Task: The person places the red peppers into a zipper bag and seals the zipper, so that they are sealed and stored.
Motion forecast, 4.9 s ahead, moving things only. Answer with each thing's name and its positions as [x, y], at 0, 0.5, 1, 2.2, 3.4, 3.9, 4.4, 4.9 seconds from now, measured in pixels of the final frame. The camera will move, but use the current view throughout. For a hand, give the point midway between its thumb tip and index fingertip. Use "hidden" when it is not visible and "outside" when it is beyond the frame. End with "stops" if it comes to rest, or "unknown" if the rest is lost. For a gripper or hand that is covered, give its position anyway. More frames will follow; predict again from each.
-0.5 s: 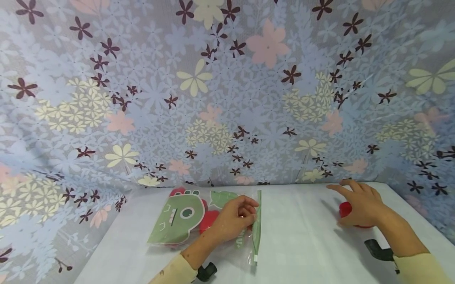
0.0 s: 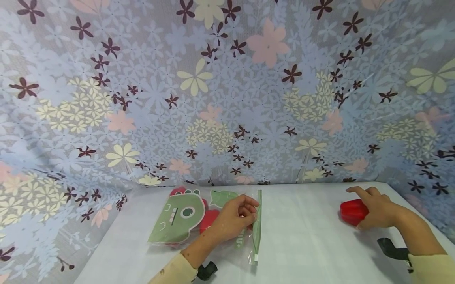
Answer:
red pepper: [358, 213] [359, 214] [347, 208] [301, 209] [272, 221] [267, 222] [258, 221] [249, 218]

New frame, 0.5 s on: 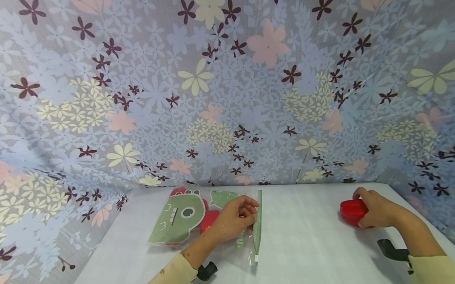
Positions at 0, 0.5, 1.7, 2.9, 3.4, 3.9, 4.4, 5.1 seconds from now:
red pepper: [359, 213] [347, 207] [302, 208] [272, 220] [268, 221] [259, 220] [250, 217] [225, 204]
right hand: [360, 210] [348, 205] [302, 205] [276, 217] [273, 217] [270, 217] [265, 212] [260, 221]

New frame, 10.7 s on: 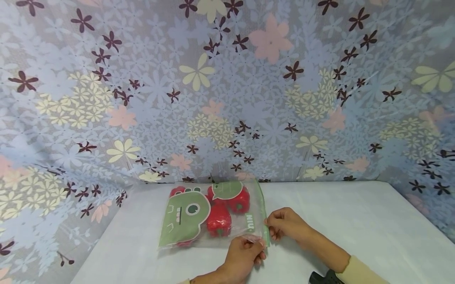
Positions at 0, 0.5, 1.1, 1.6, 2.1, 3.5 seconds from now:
clear zipper bag with green dinosaur print: [213, 215] [215, 214] [220, 214] [224, 214] stops
left hand: [271, 242] [273, 243] [276, 247] [279, 248] [281, 251] [282, 252]
right hand: [271, 225] [270, 213] [271, 200] [273, 192] [277, 184] [276, 200]

